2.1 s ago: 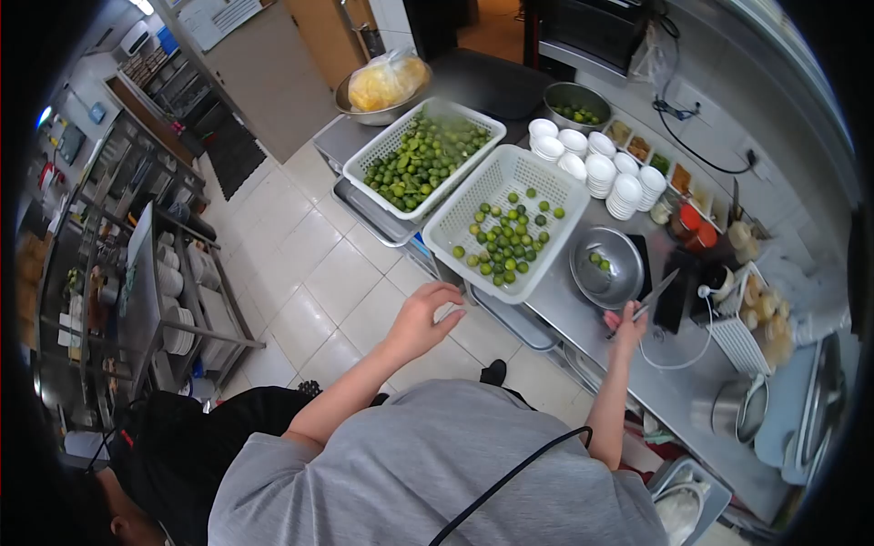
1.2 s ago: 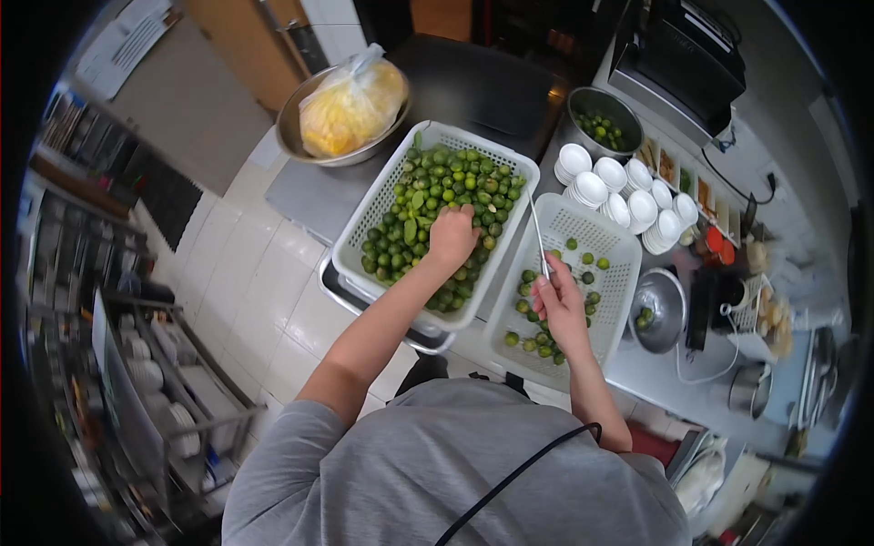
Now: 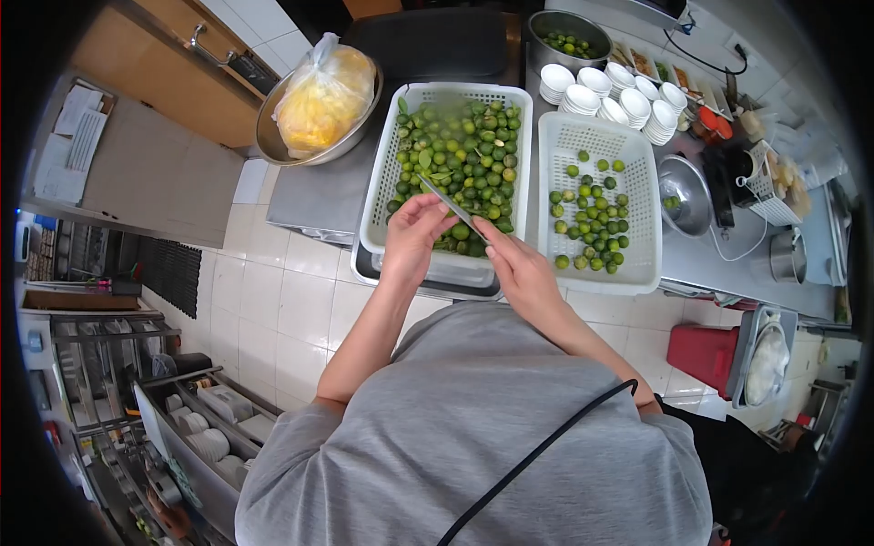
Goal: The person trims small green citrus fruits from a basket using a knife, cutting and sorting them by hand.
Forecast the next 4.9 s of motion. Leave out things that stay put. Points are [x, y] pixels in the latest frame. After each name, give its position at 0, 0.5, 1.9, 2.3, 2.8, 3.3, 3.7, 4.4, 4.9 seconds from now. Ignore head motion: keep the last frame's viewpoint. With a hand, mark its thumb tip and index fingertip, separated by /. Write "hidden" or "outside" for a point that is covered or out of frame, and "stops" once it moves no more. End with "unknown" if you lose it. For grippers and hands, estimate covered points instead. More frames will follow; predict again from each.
steel kitchen knife: [464, 217] [507, 199] [499, 200] [500, 197] [466, 214] [468, 205] [503, 194] [506, 192] [510, 190]
handful of small green citrus: [441, 209] hidden [413, 208] [420, 198] [424, 219] [445, 219] [459, 230] [463, 239] [447, 224]
left hand: [440, 204]/[441, 197] [456, 161]/[451, 152] [416, 189]/[420, 185] [435, 194]/[433, 187] [436, 194]/[437, 184] [468, 226]/[467, 212] [483, 240]/[479, 217] [494, 250]/[485, 226] [472, 233]/[467, 219]
right hand: [495, 252]/[484, 222] [521, 225]/[515, 198] [515, 228]/[509, 206] [519, 234]/[514, 208] [497, 250]/[486, 221] [496, 241]/[488, 211] [495, 232]/[493, 224] [503, 240]/[497, 230] [507, 234]/[496, 228]

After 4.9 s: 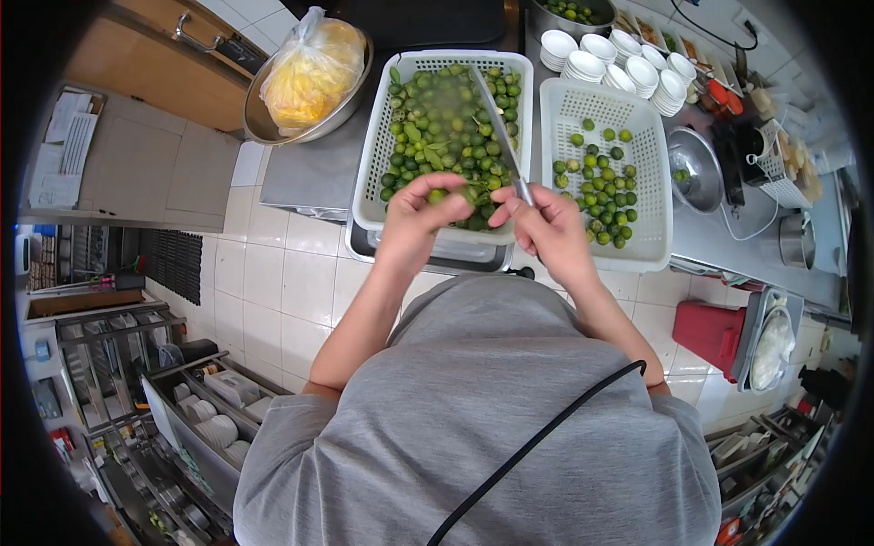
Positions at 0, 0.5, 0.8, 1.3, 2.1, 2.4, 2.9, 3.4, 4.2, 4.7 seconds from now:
steel kitchen knife: [509, 158] [532, 156] [497, 176] [469, 176] [508, 160] [483, 170] [471, 171] [544, 142] [546, 139] [476, 176]
handful of small green citrus: [441, 197] [437, 173] [435, 162] [425, 168] [432, 172] [434, 174] [421, 158] [472, 183] hidden hidden
left hand: [468, 206]/[463, 191] [445, 171]/[449, 151] [450, 166]/[451, 144] [447, 168]/[444, 154] [471, 162]/[463, 153] [450, 152]/[446, 139] [443, 152]/[436, 142] [491, 153]/[489, 147] [473, 169]/[469, 153] [439, 157]/[438, 143]
right hand: [506, 206]/[495, 201] [533, 200]/[520, 191] [516, 212]/[509, 185] [499, 210]/[488, 178] [522, 194]/[515, 168] [505, 202]/[495, 175] [500, 205]/[490, 177] [553, 171]/[549, 149] [558, 178]/[554, 151] [504, 211]/[495, 181]

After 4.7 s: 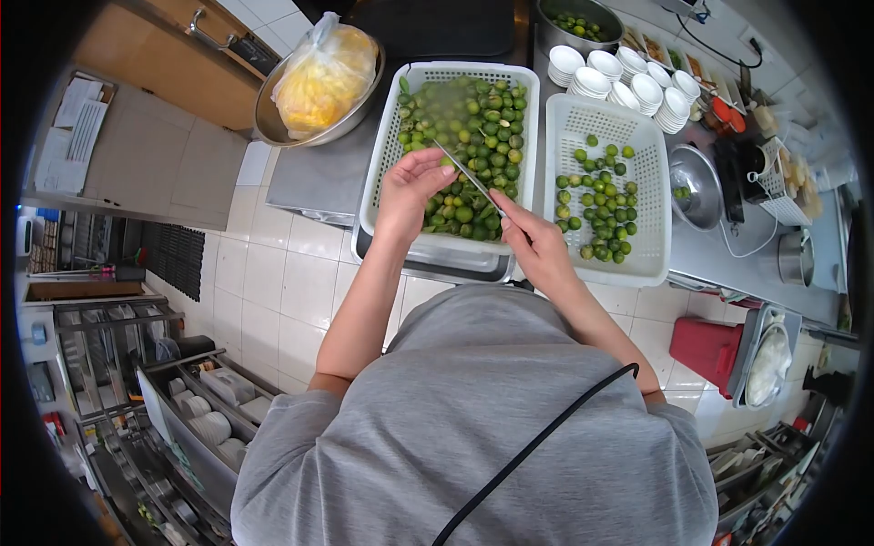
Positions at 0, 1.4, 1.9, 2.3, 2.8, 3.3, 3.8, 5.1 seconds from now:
steel kitchen knife: [481, 188] [480, 183] [494, 174] [491, 186] [479, 190] [477, 185] [489, 189] [471, 194]
handful of small green citrus: [445, 162] [442, 161] [472, 186] [457, 178] [439, 169] [441, 184] hidden [434, 188]
left hand: [446, 168]/[445, 154] [443, 158]/[446, 148] [466, 185]/[467, 173] [431, 208]/[429, 195] [439, 177]/[440, 158] [452, 182]/[454, 172] [399, 175]/[391, 175] [434, 170]/[438, 153]
right hand: [506, 223]/[499, 193] [504, 220]/[495, 192] [509, 196]/[502, 171] [509, 215]/[504, 190] [505, 226]/[496, 200] [504, 221]/[495, 194] [509, 219]/[502, 195] [497, 228]/[490, 197]

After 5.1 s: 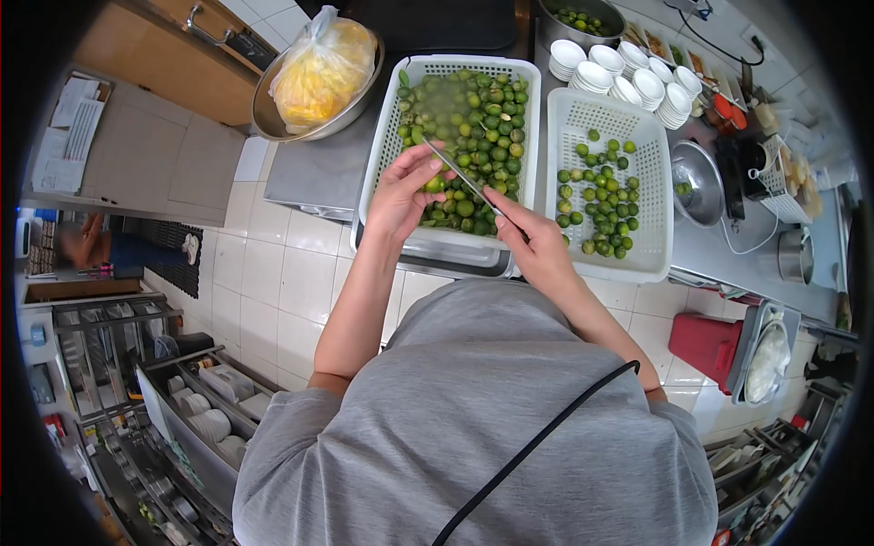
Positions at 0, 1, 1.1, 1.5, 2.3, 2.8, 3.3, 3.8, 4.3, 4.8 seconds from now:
steel kitchen knife: [474, 188] [551, 165] [585, 173] [627, 153] [595, 151] [599, 176] [491, 192] [568, 157] [634, 216] [642, 155]
handful of small green citrus: hidden hidden hidden hidden hidden [471, 158] [443, 168] [532, 194] [702, 194] [688, 192]
left hand: [436, 163]/[440, 147] [461, 163]/[460, 148] [485, 162]/[484, 143] [496, 150]/[493, 134] [482, 176]/[470, 166] [475, 149]/[489, 143] [456, 166]/[454, 154] [549, 204]/[553, 188] [696, 198]/[694, 190] [507, 15]/[513, 11]
right hand: [500, 222]/[493, 191] [560, 203]/[559, 176] [584, 203]/[584, 174] [627, 195]/[629, 165] [599, 193]/[601, 160] [601, 204]/[602, 175] [516, 229]/[508, 202] [577, 197]/[575, 169] [639, 239]/[639, 221] [642, 204]/[642, 168]

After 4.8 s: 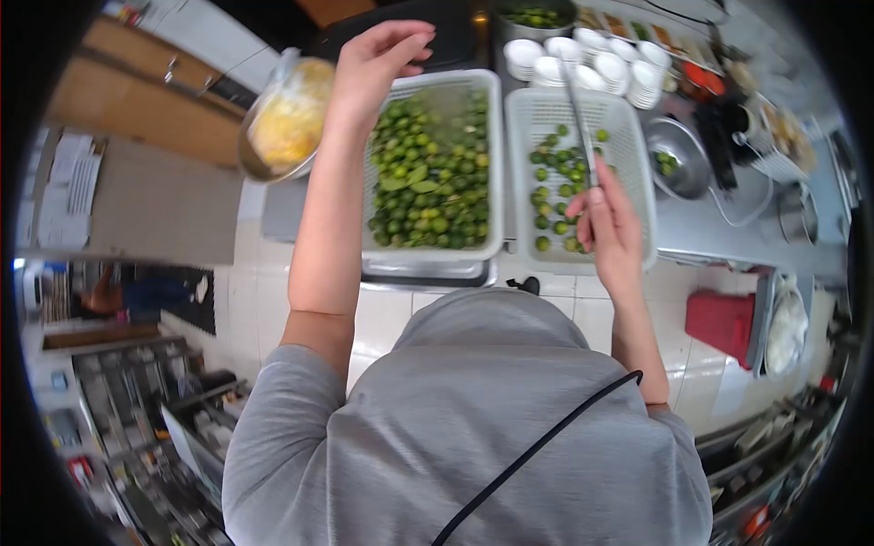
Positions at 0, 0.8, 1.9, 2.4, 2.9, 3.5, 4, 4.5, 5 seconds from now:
steel kitchen knife: [586, 143] [465, 190] [447, 199] [438, 204] [424, 209] [452, 195] [442, 199] [437, 200] [459, 195]
handful of small green citrus: hidden [395, 197] hidden [394, 198] [389, 207] [392, 210] [395, 212] [406, 211] hidden
left hand: [420, 38]/[429, 31] [383, 200]/[390, 187] [400, 211]/[395, 205] [392, 195]/[398, 183] [401, 200]/[401, 190] [403, 194]/[394, 198] [405, 193]/[408, 178] [419, 203]/[420, 195] [399, 194]/[394, 181]
right hand: [593, 194]/[590, 157] [485, 226]/[479, 200] [472, 227]/[464, 202] [464, 235]/[456, 211] [454, 238]/[443, 213] [473, 222]/[468, 201] [467, 228]/[460, 204] [464, 226]/[456, 200] [479, 222]/[473, 198]

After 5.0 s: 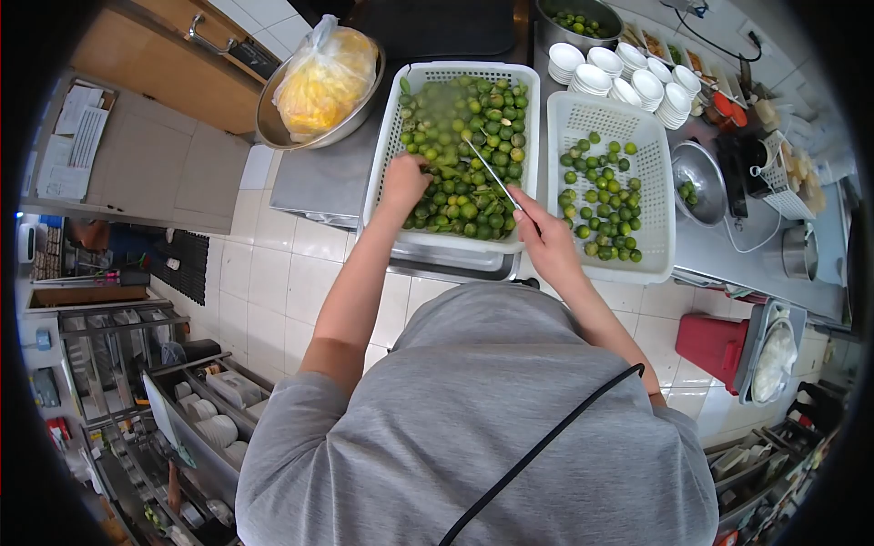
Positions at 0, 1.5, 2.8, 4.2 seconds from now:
steel kitchen knife: [501, 186] [766, 265] [592, 155] [733, 251]
left hand: [427, 177]/[424, 163] [689, 190]/[685, 194] [449, 130]/[451, 126] [650, 104]/[644, 101]
right hand: [519, 215]/[514, 190] [745, 261]/[741, 262] [579, 198]/[582, 174] [718, 260]/[723, 254]

